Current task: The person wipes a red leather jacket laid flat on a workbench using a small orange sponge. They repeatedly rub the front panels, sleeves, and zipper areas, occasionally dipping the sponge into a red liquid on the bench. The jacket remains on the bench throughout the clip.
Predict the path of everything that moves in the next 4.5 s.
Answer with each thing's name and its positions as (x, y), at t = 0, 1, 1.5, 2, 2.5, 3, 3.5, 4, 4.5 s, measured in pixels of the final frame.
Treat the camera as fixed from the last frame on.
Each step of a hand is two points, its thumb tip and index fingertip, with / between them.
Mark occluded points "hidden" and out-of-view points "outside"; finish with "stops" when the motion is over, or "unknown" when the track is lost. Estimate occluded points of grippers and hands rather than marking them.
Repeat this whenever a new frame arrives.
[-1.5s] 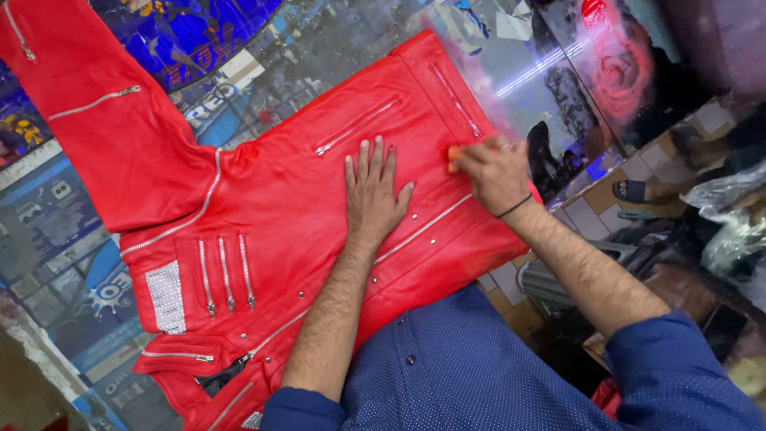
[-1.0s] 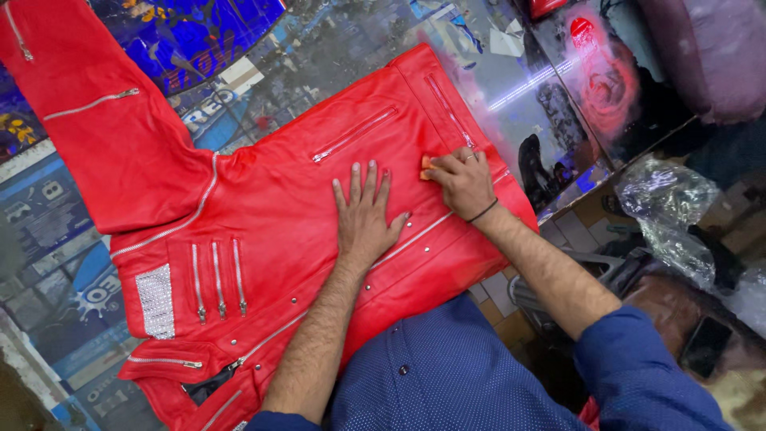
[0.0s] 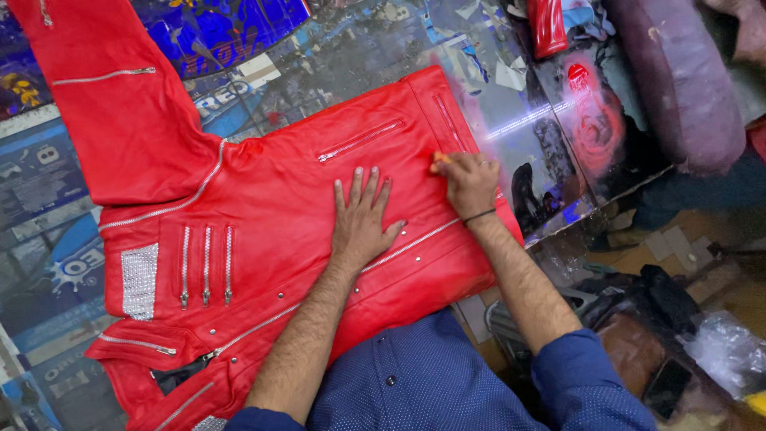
small orange sponge stained red: (439, 162) (467, 177) (425, 119) (487, 81) (612, 62) (590, 118) (590, 136) (487, 203) (451, 196)
left hand: (404, 225)/(386, 177) (402, 224)/(384, 176) (401, 226)/(384, 177) (401, 225)/(384, 179) (404, 225)/(386, 179) (403, 223)/(387, 177) (399, 220)/(383, 174) (369, 235)/(363, 199) (348, 247)/(339, 206)
right hand: (442, 170)/(434, 169) (472, 192)/(460, 188) (436, 135)/(419, 133) (492, 99)/(490, 90) (599, 73)/(607, 62) (593, 118)/(594, 110) (593, 140)/(591, 136) (502, 211)/(501, 190) (450, 208)/(447, 195)

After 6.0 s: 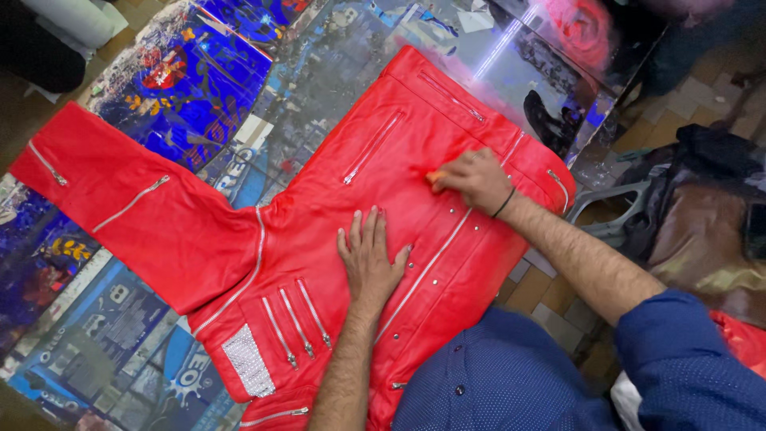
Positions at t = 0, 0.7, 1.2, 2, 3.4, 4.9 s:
small orange sponge stained red: (436, 180) (392, 147) (382, 158) (434, 198) (358, 191) (424, 206)
left hand: (406, 248)/(379, 212) (394, 231)/(371, 202) (393, 230)/(370, 200) (395, 234)/(370, 200) (388, 256)/(334, 217) (397, 278)/(354, 240)
right hand: (453, 180)/(435, 179) (409, 133)/(405, 134) (401, 146)/(389, 146) (462, 191)/(446, 187) (372, 188)/(362, 185) (421, 227)/(417, 231)

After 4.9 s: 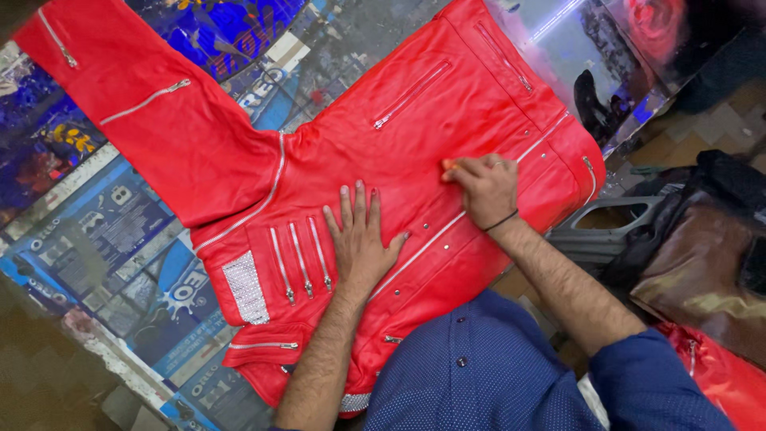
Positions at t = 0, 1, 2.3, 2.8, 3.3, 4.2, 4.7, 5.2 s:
small orange sponge stained red: (450, 169) (440, 163) (392, 160) (498, 123) (468, 46) (549, 126) outside (650, 9)
left hand: (407, 237)/(372, 190) (406, 237)/(363, 187) (407, 237)/(365, 185) (398, 229)/(359, 185) (374, 225)/(345, 194) (357, 223)/(322, 206) (362, 222)/(328, 210) (366, 217)/(329, 212)
right hand: (442, 190)/(437, 193) (447, 177)/(433, 170) (412, 159)/(398, 150) (509, 137)/(496, 126) (466, 67)/(455, 61) (572, 124)/(558, 106) (671, 10)/outside (646, 14)/(649, 3)

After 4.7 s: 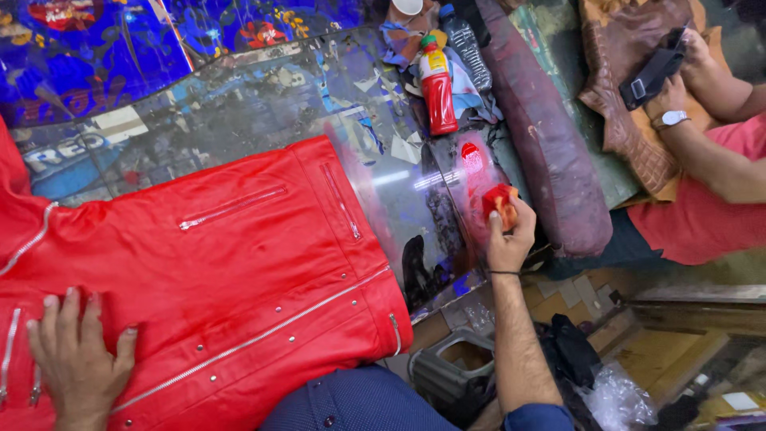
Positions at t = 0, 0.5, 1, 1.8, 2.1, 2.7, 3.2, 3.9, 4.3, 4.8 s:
small orange sponge stained red: (500, 206) (490, 204) (495, 174) (487, 197) (482, 196) (485, 212) (377, 293) (303, 325) (308, 330) (307, 334)
left hand: (132, 325)/(94, 301) (130, 324)/(89, 306) (129, 324)/(86, 301) (128, 321)/(87, 299) (127, 319)/(87, 297) (132, 308)/(90, 292) (134, 312)/(97, 283) (46, 305)/(20, 265) (10, 295)/outside (45, 222)/(48, 203)
right hand: (491, 215)/(507, 199) (487, 206)/(490, 199) (482, 184)/(483, 176) (495, 205)/(491, 196) (489, 204)/(492, 186) (491, 215)/(491, 207) (392, 315)/(396, 280) (309, 350)/(315, 311) (320, 350)/(313, 319) (320, 346)/(321, 311)

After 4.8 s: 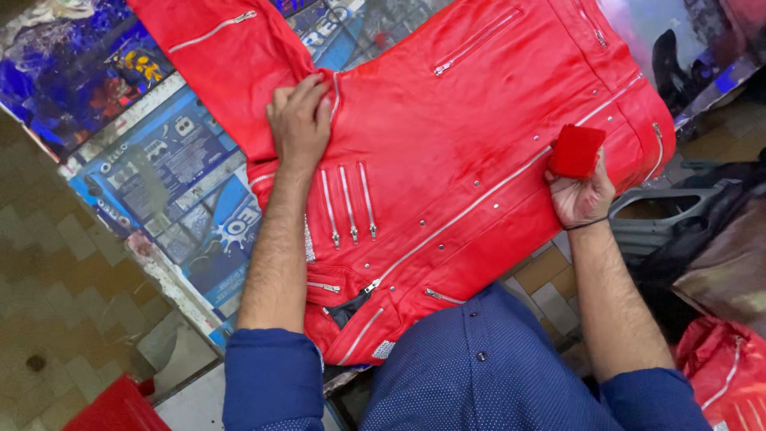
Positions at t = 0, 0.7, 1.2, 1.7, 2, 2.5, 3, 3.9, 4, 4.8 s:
small orange sponge stained red: (576, 152) (444, 166) (431, 128) (417, 78) (400, 117) (430, 140) (373, 118) (443, 120) (390, 172) (360, 153)
left hand: (330, 98)/(328, 79) (338, 108)/(327, 74) (341, 108)/(328, 70) (337, 107)/(326, 69) (336, 107)/(325, 70) (337, 106)/(326, 72) (333, 108)/(323, 71) (323, 115)/(327, 76) (322, 111)/(310, 65) (320, 96)/(296, 61)
right hand: (601, 154)/(584, 127) (451, 168)/(443, 163) (449, 129)/(436, 117) (427, 86)/(415, 82) (420, 121)/(406, 117) (437, 152)/(426, 144) (385, 123)/(374, 119) (449, 135)/(437, 126) (401, 181)/(395, 175) (373, 161)/(359, 155)

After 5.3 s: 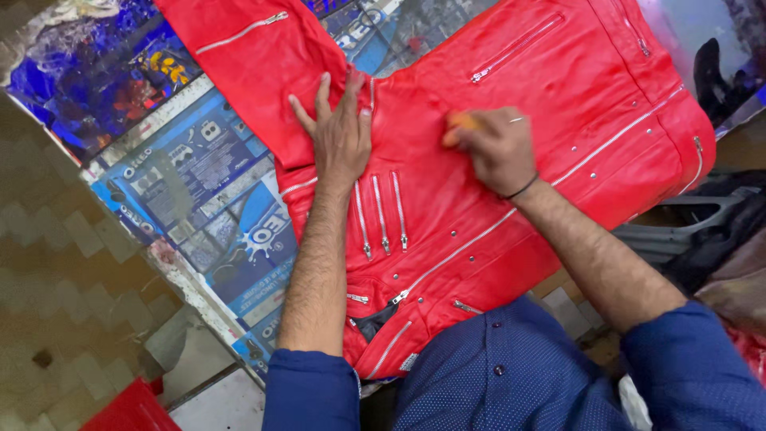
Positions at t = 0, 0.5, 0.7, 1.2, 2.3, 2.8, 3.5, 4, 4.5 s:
small orange sponge stained red: (460, 127) (428, 53) (429, 50) (464, 92) (458, 168) (462, 205) (436, 160) (421, 220) (422, 201)
left hand: (366, 109)/(349, 65) (352, 109)/(327, 67) (353, 110)/(329, 67) (354, 109)/(331, 67) (374, 194)/(350, 162) (418, 254)/(381, 203) (423, 254)/(383, 199) (419, 254)/(388, 204) (402, 233)/(394, 227)
right hand: (471, 135)/(463, 129) (435, 64)/(427, 55) (441, 60)/(424, 59) (478, 103)/(458, 101) (482, 184)/(458, 181) (488, 191)/(478, 191) (447, 178)/(432, 177) (440, 218)/(421, 218) (445, 205)/(427, 197)

